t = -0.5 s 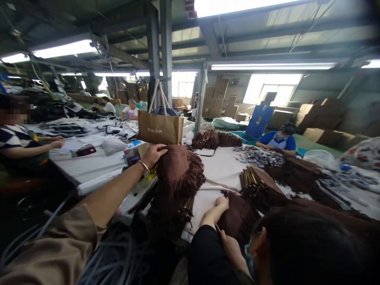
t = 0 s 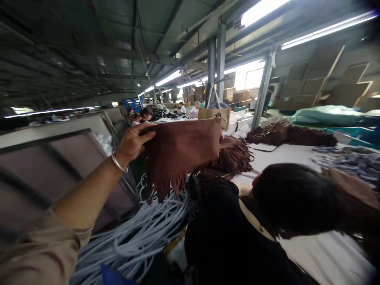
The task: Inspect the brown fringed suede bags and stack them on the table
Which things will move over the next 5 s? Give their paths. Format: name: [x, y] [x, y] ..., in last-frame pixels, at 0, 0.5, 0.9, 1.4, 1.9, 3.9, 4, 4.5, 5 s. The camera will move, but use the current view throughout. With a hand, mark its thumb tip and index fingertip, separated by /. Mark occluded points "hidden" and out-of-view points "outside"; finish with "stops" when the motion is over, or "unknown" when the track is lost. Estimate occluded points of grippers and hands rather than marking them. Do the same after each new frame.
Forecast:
brown fringed suede bag: [181, 150] outside outside outside outside outside outside outside outside
left hand: [158, 134]/[159, 127] outside outside outside outside outside outside outside outside

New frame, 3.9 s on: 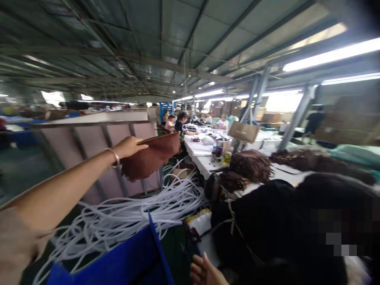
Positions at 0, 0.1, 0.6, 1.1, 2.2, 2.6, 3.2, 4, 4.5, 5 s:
brown fringed suede bag: [150, 156] [164, 165] [185, 195] [180, 192] [202, 203] [201, 185] [193, 193] [192, 237] [195, 234] [187, 252]
left hand: [149, 146]/[147, 146] [160, 152]/[158, 151] [176, 178]/[175, 176] [173, 177]/[172, 173] [187, 192]/[188, 188] [192, 184]/[190, 180] [183, 187]/[181, 185] [186, 218]/[186, 215] [192, 217]/[192, 215] [190, 230]/[190, 231]
right hand: [207, 244]/[196, 248] [213, 231]/[201, 229] [229, 220]/[227, 238] [217, 203]/[204, 200] [228, 224]/[225, 235] [247, 262]/[234, 249] [240, 275]/[235, 275] [228, 241]/[224, 247] [258, 265]/[242, 258] outside

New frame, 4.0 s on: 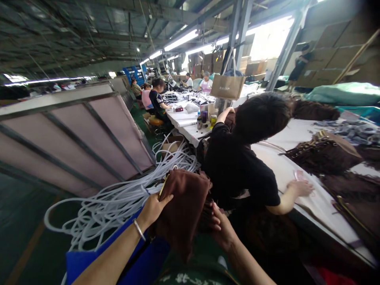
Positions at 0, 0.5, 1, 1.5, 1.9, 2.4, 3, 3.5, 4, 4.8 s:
brown fringed suede bag: [181, 210] [183, 207] [176, 226] [162, 216] [151, 220] [126, 224] [133, 224] [144, 230] [147, 221] hidden
left hand: [172, 195]/[173, 191] [177, 193]/[178, 190] [175, 207]/[177, 207] [166, 195]/[172, 189] [163, 196]/[168, 192] [144, 197]/[146, 196] [147, 198]/[149, 196] [157, 207]/[160, 205] [157, 201]/[154, 201] unknown
right hand: [216, 203]/[213, 208] [244, 211]/[230, 208] [240, 245]/[234, 243] [262, 233]/[262, 255] [216, 201]/[207, 184] [239, 223]/[233, 223] [241, 232]/[238, 237] [195, 213]/[193, 210] [205, 211]/[197, 202] [217, 219]/[204, 216]

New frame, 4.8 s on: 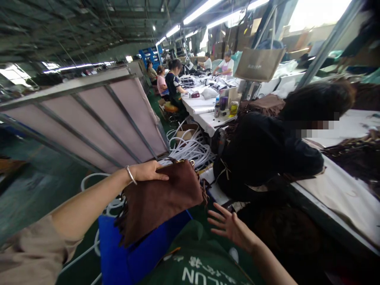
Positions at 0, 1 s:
right hand: [237, 211]/[222, 205] [207, 179]/[201, 184]

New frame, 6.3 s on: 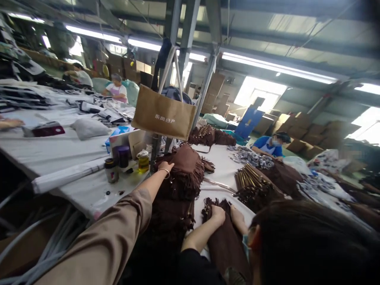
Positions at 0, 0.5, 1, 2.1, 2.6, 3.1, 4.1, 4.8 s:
brown fringed suede bag: [185, 165] [183, 162] [161, 173] hidden outside hidden outside outside
left hand: [174, 164]/[170, 165] [174, 158]/[173, 158] [148, 173]/[158, 169] unknown

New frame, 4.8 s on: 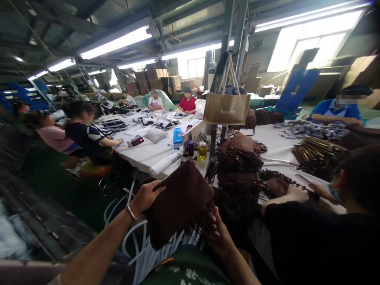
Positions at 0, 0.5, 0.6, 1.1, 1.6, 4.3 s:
brown fringed suede bag: [178, 202] [170, 203] [172, 207] [161, 193] [169, 205] [202, 199]
left hand: [167, 188]/[169, 184] [169, 192]/[172, 191] [173, 192]/[174, 193] [166, 177]/[165, 178] [175, 183]/[172, 184] [194, 192]/[191, 185]
right hand: [215, 206]/[213, 220] [221, 194]/[219, 184] [210, 192]/[205, 177] [246, 222]/[244, 224] [221, 214]/[217, 226] [242, 222]/[239, 225]

